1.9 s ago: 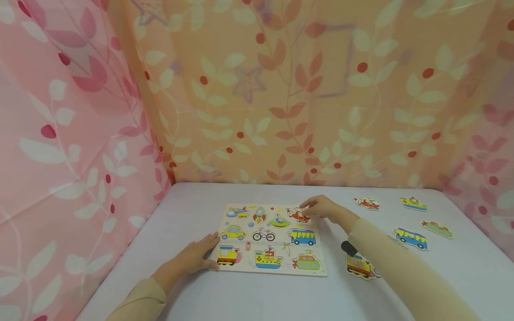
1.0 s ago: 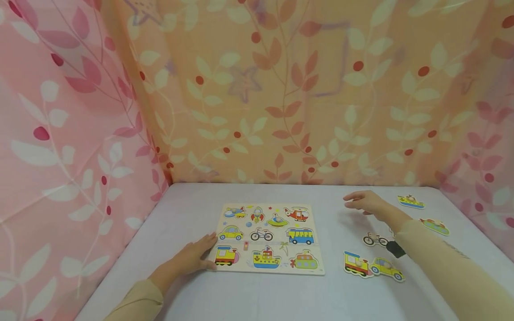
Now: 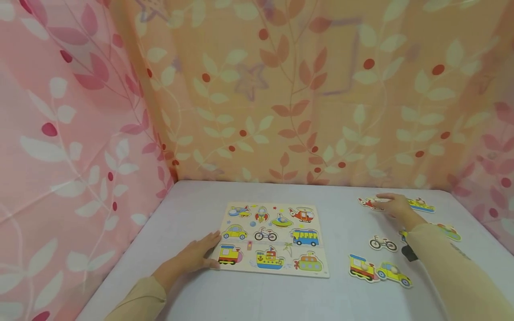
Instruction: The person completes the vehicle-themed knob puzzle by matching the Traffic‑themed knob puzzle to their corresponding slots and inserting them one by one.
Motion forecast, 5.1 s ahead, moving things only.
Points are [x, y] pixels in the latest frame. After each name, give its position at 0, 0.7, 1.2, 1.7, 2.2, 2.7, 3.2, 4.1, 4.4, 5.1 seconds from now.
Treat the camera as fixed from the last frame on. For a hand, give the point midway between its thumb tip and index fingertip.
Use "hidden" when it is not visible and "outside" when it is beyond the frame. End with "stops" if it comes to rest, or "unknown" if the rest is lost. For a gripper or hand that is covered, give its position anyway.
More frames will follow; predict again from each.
red helicopter puzzle piece: [372, 204] [371, 203] [372, 204] [371, 204] [369, 204] [362, 205] [354, 209] [338, 213] [332, 213] [319, 214]

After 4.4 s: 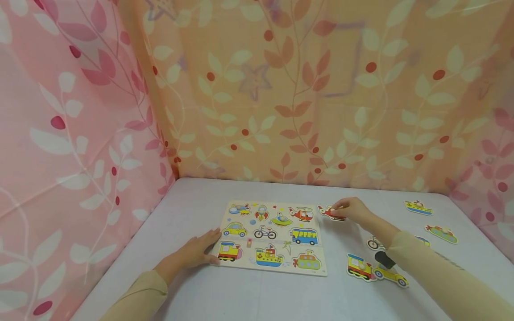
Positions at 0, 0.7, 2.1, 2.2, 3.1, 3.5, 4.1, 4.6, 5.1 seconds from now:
red helicopter puzzle piece: [332, 213] [318, 214] [303, 214] stops
right hand: [331, 213] [318, 213] [301, 214] [301, 214] [316, 208] [333, 211] [351, 221] [368, 230] [379, 242]

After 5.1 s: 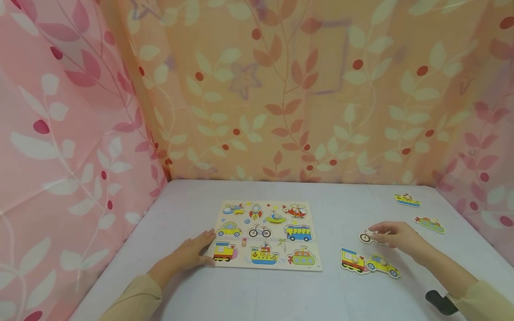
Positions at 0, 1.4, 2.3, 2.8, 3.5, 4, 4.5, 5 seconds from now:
yellow car puzzle piece: [382, 266] [384, 266] [381, 254] [363, 244] [335, 235] [316, 232] [297, 230] [279, 229]
right hand: [371, 235] [382, 265] [380, 255] [360, 244] [333, 236] [313, 232] [294, 229] [277, 227]

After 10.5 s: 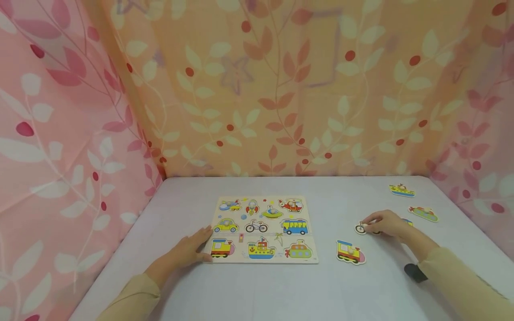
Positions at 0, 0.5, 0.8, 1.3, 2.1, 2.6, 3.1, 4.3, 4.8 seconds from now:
bicycle puzzle piece: [368, 227] [367, 228] [366, 226] [364, 226] [363, 224] [353, 222] [339, 220] [313, 223] [304, 223]
right hand: [364, 228] [365, 229] [364, 228] [363, 226] [360, 224] [349, 222] [335, 221] [310, 224] [301, 224]

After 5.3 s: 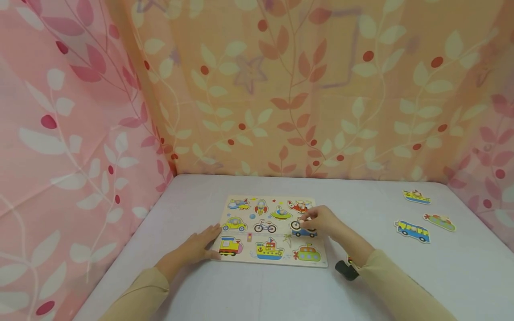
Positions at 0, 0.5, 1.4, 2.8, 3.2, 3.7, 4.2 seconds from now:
bicycle puzzle piece: [304, 224] [295, 225] [280, 225] [265, 226] stops
right hand: [300, 225] [291, 226] [278, 226] [263, 227] [281, 219] [309, 221] [332, 224]

